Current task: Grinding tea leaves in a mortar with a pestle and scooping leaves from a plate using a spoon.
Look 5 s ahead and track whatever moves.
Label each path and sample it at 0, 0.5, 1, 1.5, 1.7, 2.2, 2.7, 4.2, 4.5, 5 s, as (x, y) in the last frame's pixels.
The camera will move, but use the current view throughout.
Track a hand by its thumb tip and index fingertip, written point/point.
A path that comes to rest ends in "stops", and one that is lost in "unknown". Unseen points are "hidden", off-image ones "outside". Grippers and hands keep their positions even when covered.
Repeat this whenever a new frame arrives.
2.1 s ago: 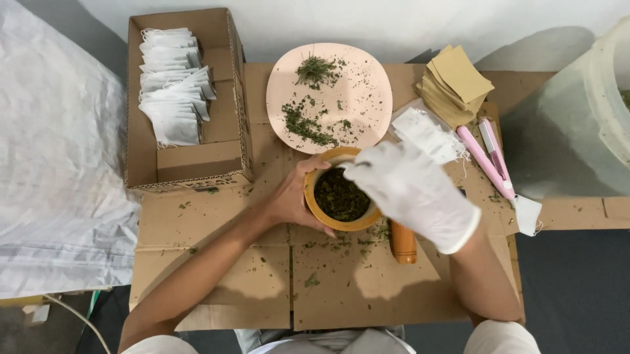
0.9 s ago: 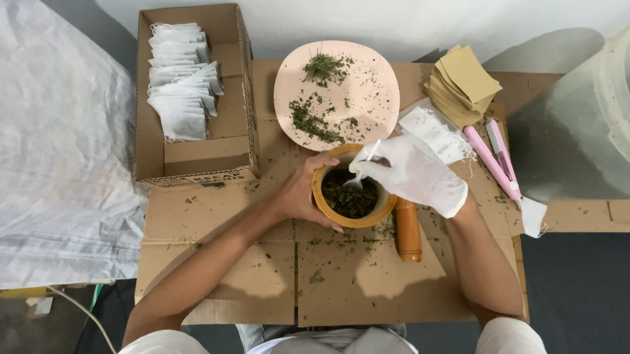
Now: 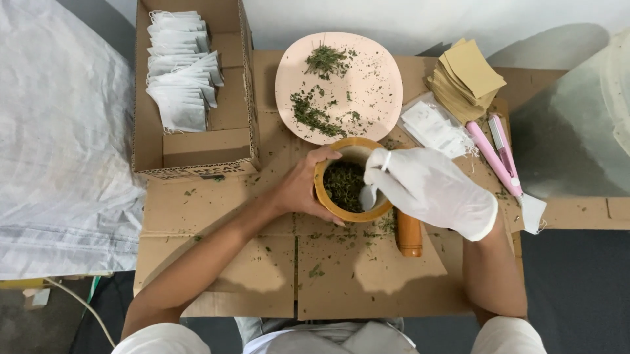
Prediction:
white plastic spoon: (377, 180) (361, 166) (355, 172) (363, 173) (375, 175) (371, 172) (377, 160) (387, 142) (401, 110) (398, 91)
right hand: (369, 173)/(367, 176) (358, 155)/(353, 173) (353, 166)/(352, 163) (369, 180)/(374, 188) (381, 183)/(386, 187) (373, 171)/(360, 174) (373, 159)/(368, 165) (405, 124)/(389, 126) (419, 99)/(405, 105) (411, 103)/(399, 98)

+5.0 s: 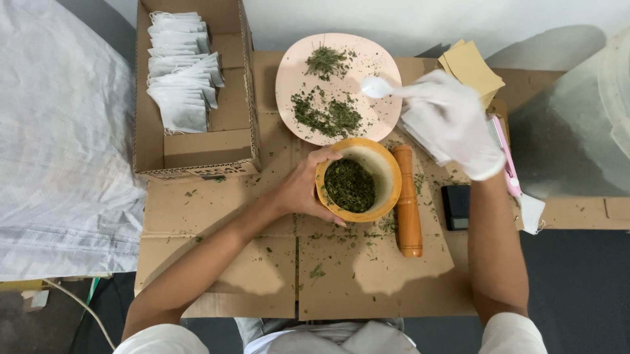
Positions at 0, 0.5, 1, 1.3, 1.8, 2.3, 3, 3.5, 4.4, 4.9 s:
white plastic spoon: (398, 91) (368, 168) (364, 177) (373, 164) (382, 154) (391, 152) (412, 103) (403, 84) (365, 168) (381, 151)
left hand: (338, 222)/(335, 158) (333, 223)/(331, 158) (343, 224)/(340, 158) (342, 225)/(340, 156) (339, 223)/(337, 158) (338, 224)/(336, 158) (325, 183)/(340, 139) (327, 179)/(342, 137) (327, 179)/(345, 144) (324, 179)/(345, 144)
right hand: (411, 104)/(399, 99) (376, 171)/(369, 181) (364, 172)/(354, 179) (381, 156)/(367, 162) (383, 145)/(372, 144) (406, 142)/(395, 148) (433, 96)/(418, 98) (416, 94)/(406, 99) (364, 161)/(352, 168) (383, 140)/(367, 144)

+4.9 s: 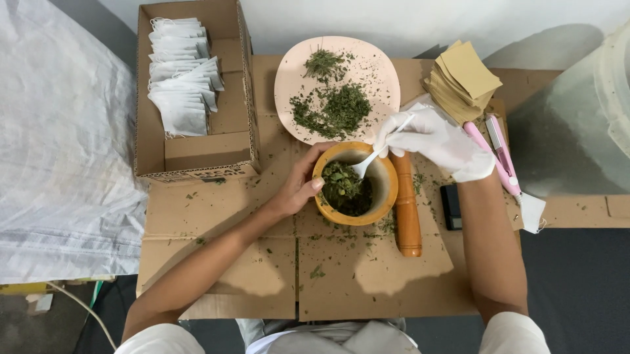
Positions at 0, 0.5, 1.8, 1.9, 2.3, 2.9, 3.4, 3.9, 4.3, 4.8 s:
white plastic spoon: (378, 150) (392, 130) (363, 174) (366, 164) (364, 184) (380, 156) (395, 117) (385, 91) (377, 160) (374, 169)
right hand: (380, 140)/(364, 143) (409, 109)/(395, 118) (376, 175)/(370, 188) (379, 169)/(381, 177) (371, 182)/(359, 190) (390, 145)/(374, 154) (416, 110)/(397, 114) (397, 104)/(389, 104) (395, 161)/(376, 162) (392, 171)/(401, 178)

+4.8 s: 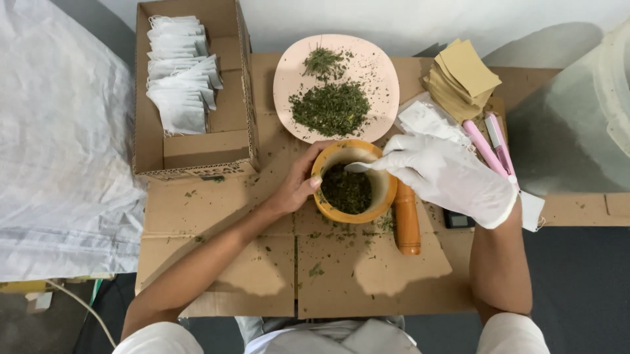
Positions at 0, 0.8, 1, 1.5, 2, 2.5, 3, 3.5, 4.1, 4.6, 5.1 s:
white plastic spoon: (372, 166) (359, 177) (365, 165) (382, 141) (395, 93) (401, 94) (350, 187) (356, 173) (347, 183) (349, 188) (356, 184)
right hand: (390, 168)/(400, 175) (357, 169)/(351, 179) (375, 157)/(362, 167) (400, 135)/(381, 141) (411, 91)/(393, 87) (432, 103)/(412, 90) (358, 196)/(355, 203) (368, 187)/(361, 191) (356, 199)/(356, 205) (358, 195)/(359, 198) (362, 188)/(365, 193)

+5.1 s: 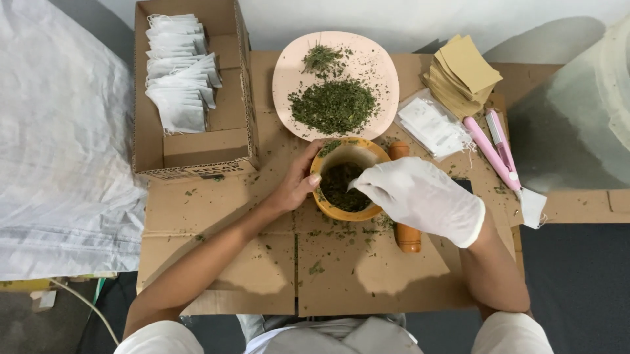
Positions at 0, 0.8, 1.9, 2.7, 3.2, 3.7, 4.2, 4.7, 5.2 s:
white plastic spoon: (356, 183) (358, 177) (378, 132) (407, 81) (340, 180) (361, 191) (358, 170) (367, 156) (382, 136)
left hand: (328, 175)/(336, 136) (331, 175)/(339, 134) (332, 176)/(339, 134) (319, 179)/(339, 151) (329, 174)/(339, 136) stops
right hand: (362, 186)/(366, 191) (354, 164)/(353, 170) (388, 105)/(379, 124) (436, 77)/(416, 79) (345, 189)/(343, 194) (367, 199)/(371, 204) (353, 161)/(351, 173) (372, 140)/(362, 144) (398, 117)/(383, 126)

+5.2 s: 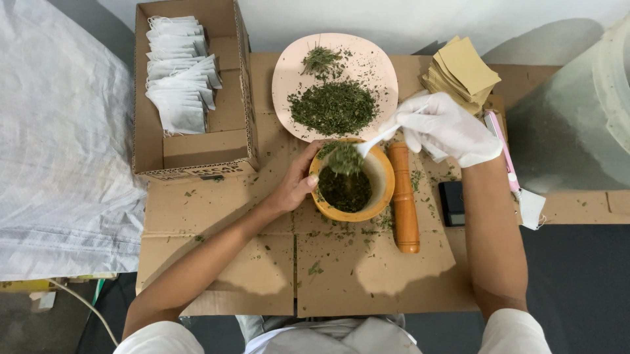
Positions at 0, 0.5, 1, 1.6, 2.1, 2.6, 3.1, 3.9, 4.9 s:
white plastic spoon: (381, 136) (380, 88) (379, 155) (362, 177) (349, 175) (362, 152) (380, 128) (386, 124) (361, 144)
left hand: (328, 177)/(336, 135) (326, 175)/(334, 134) (317, 179)/(338, 149) (326, 175)/(334, 135) (329, 176)/(335, 134) (324, 174)/(330, 133) (328, 175)/(334, 134) (317, 178)/(337, 145) (317, 179)/(339, 144)
right hand: (396, 118)/(381, 127) (389, 86)/(381, 84) (403, 154)/(386, 151) (372, 182)/(373, 191) (346, 166)/(347, 180) (369, 131)/(363, 146) (399, 106)/(385, 121) (421, 112)/(404, 128) (385, 156)/(369, 150)

